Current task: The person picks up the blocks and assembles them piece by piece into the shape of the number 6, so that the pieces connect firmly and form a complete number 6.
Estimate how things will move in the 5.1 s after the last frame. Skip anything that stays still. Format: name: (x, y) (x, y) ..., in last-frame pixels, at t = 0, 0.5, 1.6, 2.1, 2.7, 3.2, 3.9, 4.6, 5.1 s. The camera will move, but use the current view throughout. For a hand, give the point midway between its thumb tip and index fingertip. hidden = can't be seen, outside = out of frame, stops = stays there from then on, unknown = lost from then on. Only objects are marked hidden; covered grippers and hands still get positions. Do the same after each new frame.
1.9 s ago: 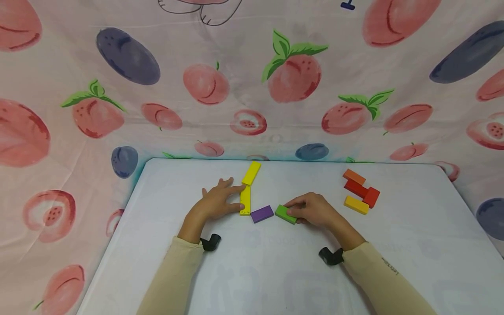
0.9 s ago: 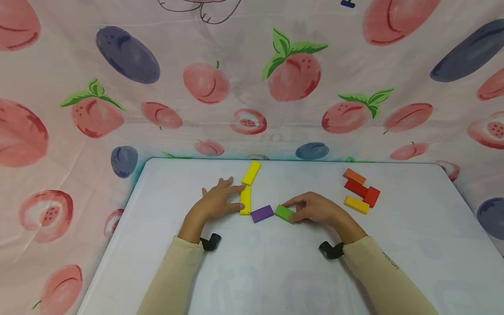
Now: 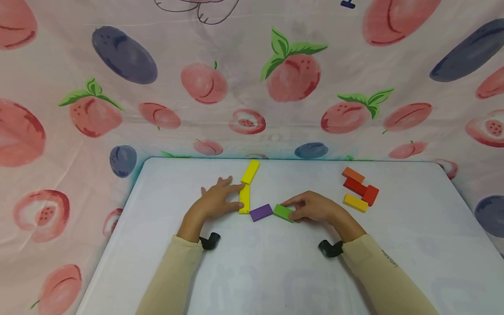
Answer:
golden yellow block: (356, 203) (356, 203) (356, 203) (356, 203) (356, 203) (355, 205) (354, 204) (351, 206) (343, 209)
right hand: (286, 212) (285, 212) (292, 204) (317, 194) (344, 197) (353, 199) (354, 202) (352, 206) (342, 206)

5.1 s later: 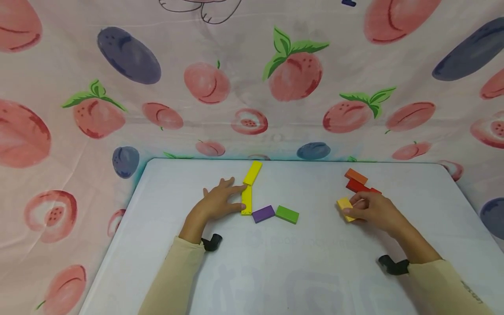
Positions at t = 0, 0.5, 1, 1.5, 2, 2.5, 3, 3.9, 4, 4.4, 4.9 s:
golden yellow block: (346, 209) (338, 214) (330, 221) (322, 226) (316, 230) (309, 233) (306, 233) stops
right hand: (345, 207) (334, 210) (329, 216) (322, 219) (319, 224) (311, 227) (306, 226) stops

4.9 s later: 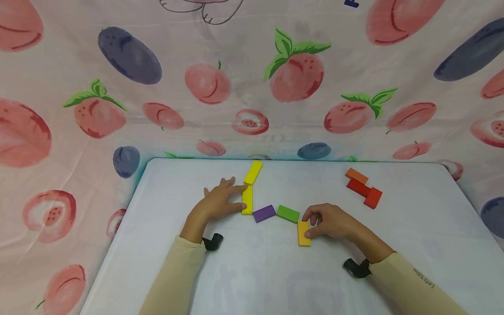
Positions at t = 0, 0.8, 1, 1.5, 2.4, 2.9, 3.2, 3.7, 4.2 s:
right hand: (304, 228) (305, 225) (310, 219) (333, 203) (376, 188) (375, 194) (373, 195) (372, 198) (373, 204)

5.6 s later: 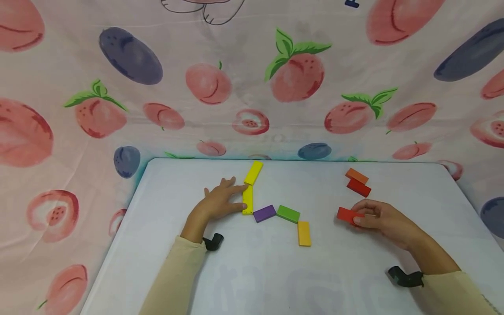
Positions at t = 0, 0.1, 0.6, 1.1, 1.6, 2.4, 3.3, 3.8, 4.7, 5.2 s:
red block: (350, 217) (348, 219) (328, 232) (313, 237) (299, 245) (293, 250) (291, 256) stops
right hand: (353, 215) (349, 216) (332, 224) (319, 231) (308, 240) (300, 249) (298, 254) stops

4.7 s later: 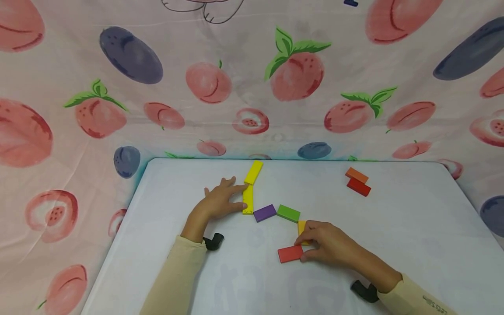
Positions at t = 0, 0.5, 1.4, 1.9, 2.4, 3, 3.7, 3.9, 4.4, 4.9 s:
right hand: (298, 253) (298, 252) (302, 242) (324, 210) (355, 188) (368, 185) (366, 191) stops

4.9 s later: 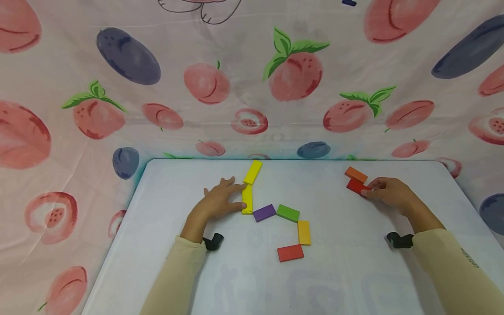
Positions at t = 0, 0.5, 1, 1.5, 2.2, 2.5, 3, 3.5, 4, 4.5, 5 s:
red block: (358, 187) (358, 188) (358, 189) (353, 199) (333, 207) (326, 211) (314, 215) (309, 217) (297, 218) (286, 227) (270, 232)
right hand: (366, 191) (366, 192) (366, 194) (359, 199) (339, 203) (332, 206) (316, 206) (306, 206) (295, 211) (283, 219) (268, 224)

